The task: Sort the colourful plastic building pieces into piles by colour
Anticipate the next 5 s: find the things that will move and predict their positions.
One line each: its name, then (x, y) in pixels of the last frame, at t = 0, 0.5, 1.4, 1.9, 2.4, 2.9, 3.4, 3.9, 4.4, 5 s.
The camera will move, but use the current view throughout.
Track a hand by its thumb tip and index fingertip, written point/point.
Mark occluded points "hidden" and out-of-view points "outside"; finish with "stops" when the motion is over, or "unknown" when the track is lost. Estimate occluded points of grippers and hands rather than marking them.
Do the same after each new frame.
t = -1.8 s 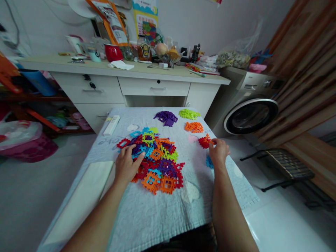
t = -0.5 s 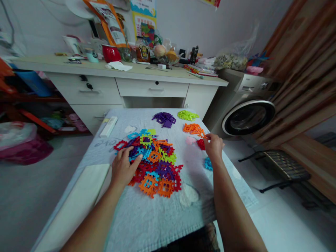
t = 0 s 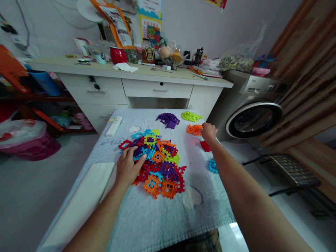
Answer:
orange square building piece: (165, 143) (166, 143) (186, 128) (197, 129) hidden hidden hidden hidden hidden hidden
orange plastic building piece: (170, 147) (170, 147) (170, 147) (170, 147) (170, 147) (169, 142) (179, 138) (202, 126) (205, 132) (203, 133)
right hand: (203, 129)/(202, 127) (173, 145)/(172, 141) (191, 132)/(189, 131) (201, 131)/(198, 131) (185, 135)/(182, 135) (171, 146)/(170, 142) (180, 141)/(177, 136) (203, 126)/(204, 123) (206, 131)/(205, 127) (177, 143)/(174, 141)

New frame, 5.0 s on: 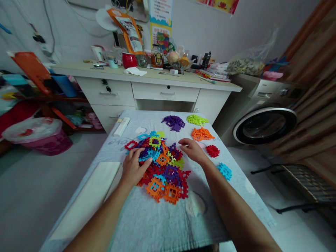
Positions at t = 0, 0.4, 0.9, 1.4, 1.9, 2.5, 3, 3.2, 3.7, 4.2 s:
purple square building piece: (175, 151) (175, 149) (180, 143) (174, 126) hidden hidden hidden hidden hidden hidden
lime green square frame piece: (155, 141) (155, 141) (155, 141) (155, 141) (155, 141) (156, 141) (183, 127) (200, 121) (201, 122) (203, 122)
right hand: (182, 146)/(179, 144) (179, 154)/(174, 150) (183, 141)/(184, 139) (174, 124)/(175, 123) (169, 133)/(169, 131) (157, 148)/(156, 137) (186, 127)/(184, 131) (200, 120)/(203, 121) unknown

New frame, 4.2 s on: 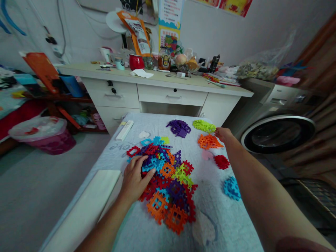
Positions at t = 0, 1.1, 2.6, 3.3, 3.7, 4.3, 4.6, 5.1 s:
purple plastic building piece: hidden (166, 148) (179, 130) hidden hidden hidden hidden hidden
lime green solid square piece: (165, 140) (165, 140) (165, 140) (166, 143) (166, 145) (175, 137) (200, 125) (208, 122)
light blue square building piece: hidden hidden (155, 142) (154, 143) (174, 152) stops
right hand: (214, 128)/(216, 127) (167, 149)/(167, 148) (180, 132)/(180, 129) (160, 142)/(153, 140) (171, 145)/(166, 141) (178, 139)/(180, 138) (201, 124)/(205, 122) (207, 121)/(209, 119)

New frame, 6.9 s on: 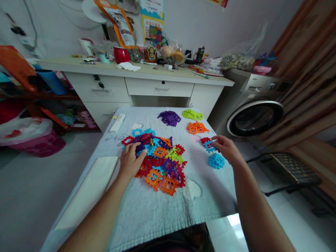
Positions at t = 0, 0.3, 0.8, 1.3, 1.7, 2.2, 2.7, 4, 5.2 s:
light blue square building piece: (210, 146) (220, 158) stops
red square building piece: (179, 150) (179, 150) (179, 150) (179, 150) (180, 150) (183, 148) (184, 148) (186, 151) (215, 142)
lime green window piece: (174, 155) (174, 155) (174, 155) (174, 155) (174, 155) (174, 155) (174, 155) (165, 153) (162, 154)
left hand: (145, 150)/(141, 144) (145, 150)/(141, 144) (145, 150)/(141, 144) (146, 151)/(142, 144) (146, 152)/(141, 144) (147, 153)/(142, 144) (147, 153)/(142, 145) (163, 165)/(167, 159) (140, 148)/(137, 144)
right hand: (210, 142)/(210, 140) (225, 154)/(223, 153) (224, 161)/(222, 154) (214, 158)/(211, 151) (183, 156)/(180, 147) (186, 151)/(185, 151) (188, 153)/(185, 152) (189, 148)/(189, 148) (217, 140)/(216, 138)

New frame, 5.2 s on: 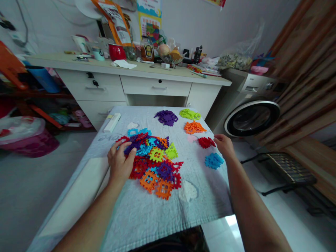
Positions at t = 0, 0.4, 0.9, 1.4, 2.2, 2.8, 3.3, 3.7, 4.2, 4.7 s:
lime green window piece: (157, 155) (157, 155) (157, 155) (157, 154) (189, 118) (192, 113) (190, 113) hidden hidden hidden
right hand: (214, 140)/(213, 138) (213, 143)/(210, 141) (214, 140)/(211, 138) (160, 160)/(161, 149) (186, 123)/(189, 117) (191, 115)/(195, 111) (193, 115)/(192, 112) (179, 119)/(176, 119) (165, 141)/(160, 138) (167, 148)/(165, 144)

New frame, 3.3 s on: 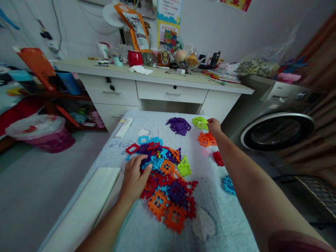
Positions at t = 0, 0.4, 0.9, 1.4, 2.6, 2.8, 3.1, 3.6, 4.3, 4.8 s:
orange triangular building piece: (175, 153) (175, 153) (176, 155) (179, 158) (222, 143) (223, 145) (223, 145) (223, 145) hidden hidden
lime green triangular piece: (184, 163) (184, 163) (184, 163) (184, 163) (184, 163) (184, 163) (185, 163) (185, 158) (207, 123) (205, 123)
right hand: (209, 125)/(207, 121) (194, 130)/(191, 130) (178, 154)/(173, 150) (180, 163)/(177, 157) (222, 142)/(222, 138) (218, 142)/(216, 138) (190, 169)/(185, 160) (191, 161)/(186, 160) (208, 122)/(207, 118) unknown

